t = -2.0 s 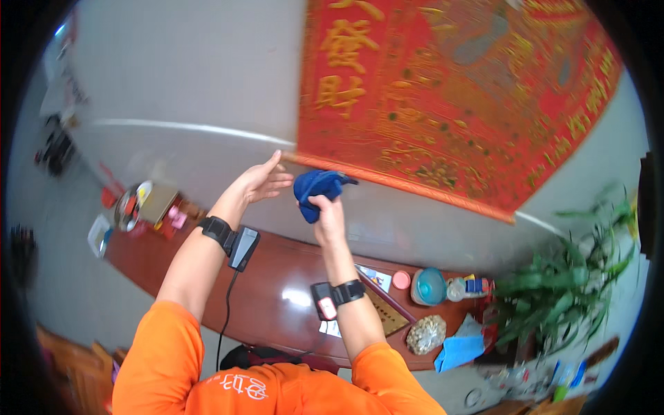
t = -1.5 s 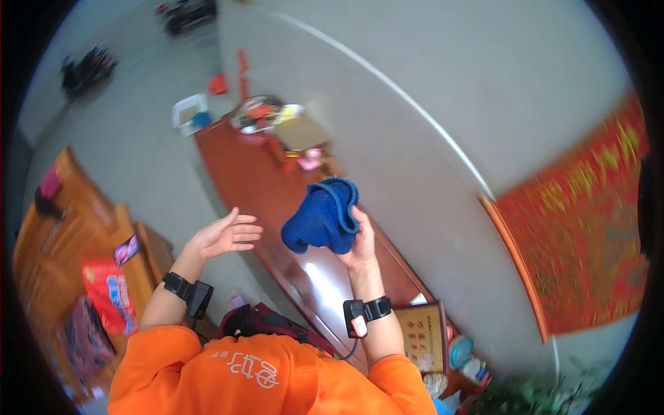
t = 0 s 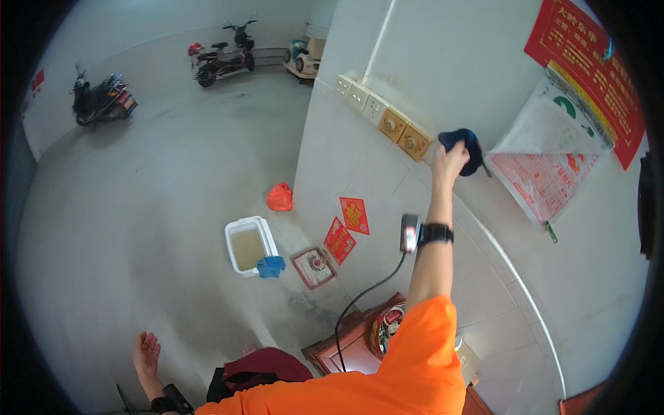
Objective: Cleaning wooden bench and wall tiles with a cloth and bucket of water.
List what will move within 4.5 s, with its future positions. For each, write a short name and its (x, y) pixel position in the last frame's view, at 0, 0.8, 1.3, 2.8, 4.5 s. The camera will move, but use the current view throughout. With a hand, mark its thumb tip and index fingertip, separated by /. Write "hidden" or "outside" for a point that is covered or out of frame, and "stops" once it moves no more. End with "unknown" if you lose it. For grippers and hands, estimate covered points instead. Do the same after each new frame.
dark blue cloth: (463, 148) (381, 99) (318, 88) (368, 100) (248, 229)
left hand: (139, 332)/(146, 331) (169, 196)/(172, 200) (212, 151)/(213, 155) (221, 165)/(221, 170) (188, 226)/(188, 227)
right hand: (440, 141)/(456, 137) (353, 88)/(356, 91) (310, 81)/(316, 77) (373, 100)/(367, 94) (223, 273)/(229, 282)

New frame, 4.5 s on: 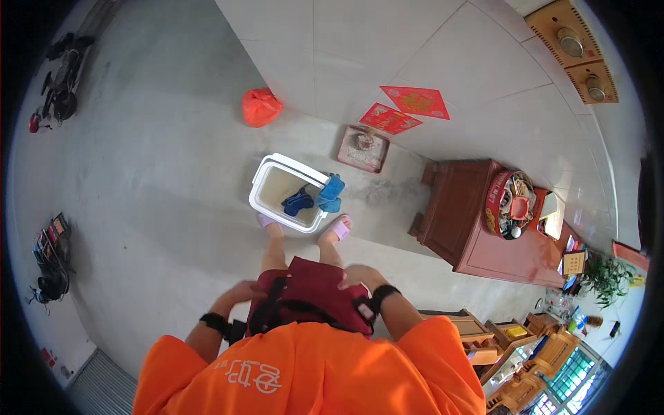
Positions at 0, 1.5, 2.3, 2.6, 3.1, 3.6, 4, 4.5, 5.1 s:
dark blue cloth: (298, 201) (294, 193) (287, 182) (295, 186) (298, 189) (290, 182) (293, 186) (292, 188) (284, 186)
left hand: (260, 288)/(257, 283) (298, 190)/(298, 189) (287, 177)/(294, 182) (295, 183)/(300, 185) (292, 179)/(296, 180) (288, 172)/(296, 179) (293, 184)/(300, 186) (289, 175)/(296, 184) (283, 181)/(288, 183)
right hand: (336, 281)/(344, 277) (296, 201)/(299, 203) (284, 186)/(291, 187) (301, 180)/(304, 179) (308, 193)/(321, 187) (294, 191)/(304, 188) (298, 182)/(304, 184) (301, 188)/(310, 186) (275, 183)/(285, 182)

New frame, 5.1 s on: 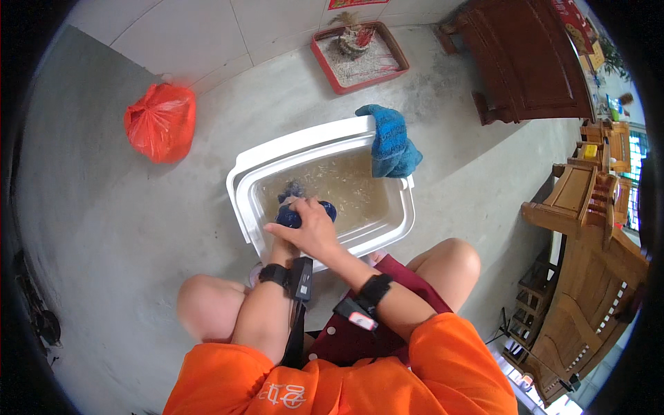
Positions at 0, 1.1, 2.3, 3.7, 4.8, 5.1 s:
dark blue cloth: (301, 211) (293, 213) (290, 187) (313, 205) (317, 219) (301, 218)
left hand: (287, 204)/(297, 198) (278, 197)/(299, 195) (282, 194)/(296, 190) (304, 167)/(315, 174) (332, 169)/(334, 182) (325, 174)/(315, 194)
right hand: (278, 219)/(290, 202) (290, 213)/(295, 202) (278, 196)/(287, 192) (347, 193)/(315, 209) (306, 234)/(306, 234) (290, 235)/(295, 236)

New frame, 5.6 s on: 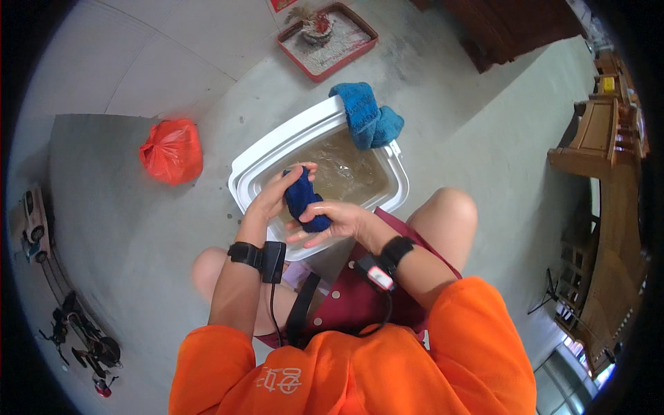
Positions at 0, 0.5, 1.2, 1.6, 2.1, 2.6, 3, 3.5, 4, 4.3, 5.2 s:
dark blue cloth: (304, 199) (300, 215) (305, 199) (307, 193) (341, 180) hidden hidden hidden hidden hidden hidden
left hand: (298, 163)/(309, 167) (301, 154)/(303, 183) (293, 158)/(311, 174) (280, 156)/(298, 170) (281, 257)/(269, 239) unknown
right hand: (303, 214)/(293, 215) (295, 246)/(310, 242) (303, 208)/(312, 188) (292, 211)/(301, 186) (385, 128)/(341, 159) unknown

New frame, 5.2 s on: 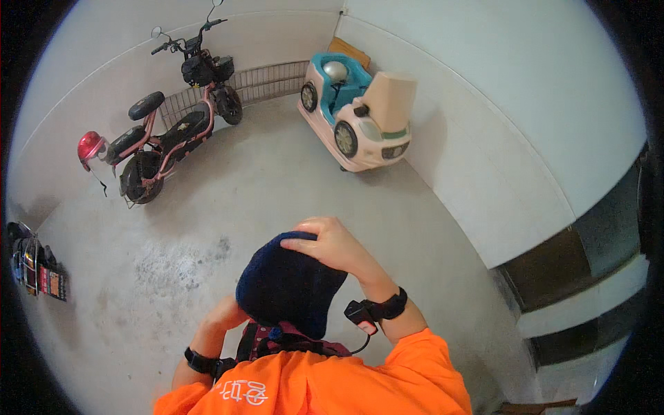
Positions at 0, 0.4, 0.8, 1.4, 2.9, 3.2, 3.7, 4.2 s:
dark blue cloth: (289, 284) (316, 163) (367, 128) (370, 94) (382, 82) (394, 88) (372, 104) (400, 93)
left hand: (262, 296)/(266, 282) (297, 188)/(296, 189) (343, 132)/(342, 132) (379, 94)/(386, 95) (347, 80)/(347, 84) (327, 76)/(327, 80) (324, 78)/(324, 82) (322, 80)/(321, 83)
right hand: (286, 240)/(293, 232) (322, 139)/(323, 144) (380, 114)/(379, 116) (387, 98)/(372, 98) (374, 82)/(375, 84) (389, 88)/(393, 90) (368, 103)/(372, 105) (394, 92)/(398, 95)

